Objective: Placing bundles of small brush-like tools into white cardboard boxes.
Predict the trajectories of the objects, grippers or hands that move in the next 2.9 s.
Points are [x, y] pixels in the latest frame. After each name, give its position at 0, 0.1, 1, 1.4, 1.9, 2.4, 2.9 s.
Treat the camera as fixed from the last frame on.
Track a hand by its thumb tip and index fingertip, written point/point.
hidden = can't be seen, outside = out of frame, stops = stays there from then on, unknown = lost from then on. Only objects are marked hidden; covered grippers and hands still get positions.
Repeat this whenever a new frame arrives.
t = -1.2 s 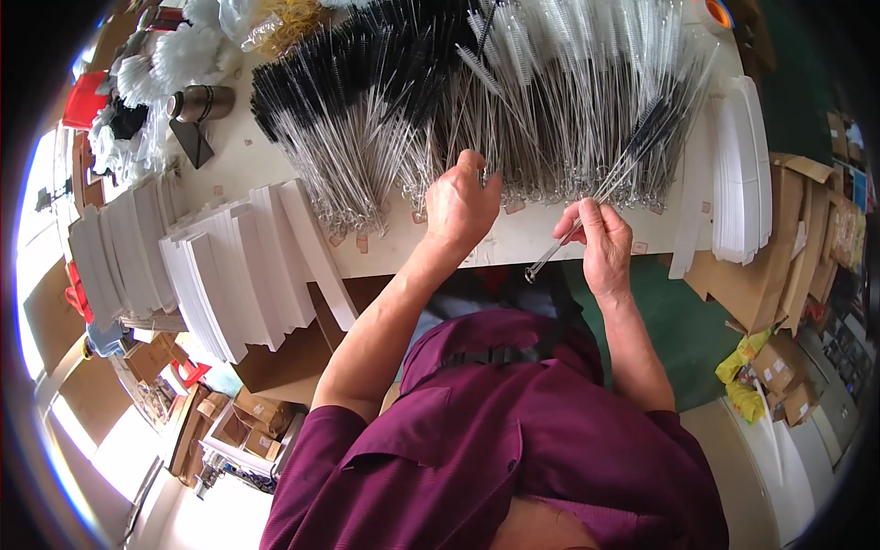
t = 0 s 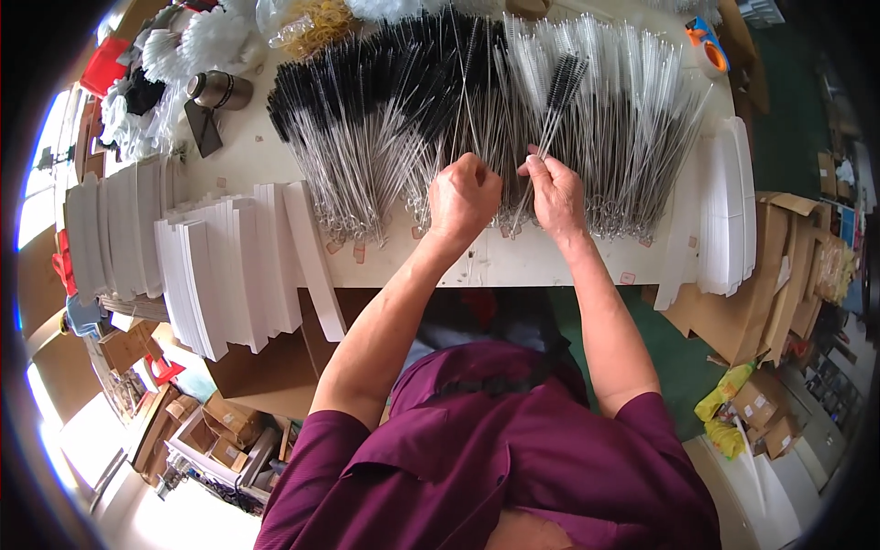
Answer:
small bunch of black-bristled wire brushes: [545, 146] [556, 147] [563, 150] [555, 163] [543, 180] [574, 185] [619, 180]
single black-bristled wire brush: [467, 104] [469, 103] [470, 101] [473, 120] [507, 130] [516, 136] [545, 128]
left hand: [487, 172]/[480, 176] [486, 172]/[480, 176] [488, 172]/[482, 176] [496, 172]/[491, 177] [510, 194]/[504, 180] [505, 209]/[503, 199] [578, 216]/[569, 196]
right hand: [531, 156]/[523, 171] [544, 154]/[533, 164] [550, 158]/[537, 169] [540, 177]/[527, 192] [533, 194]/[521, 215] [564, 197]/[550, 219] [620, 183]/[604, 204]

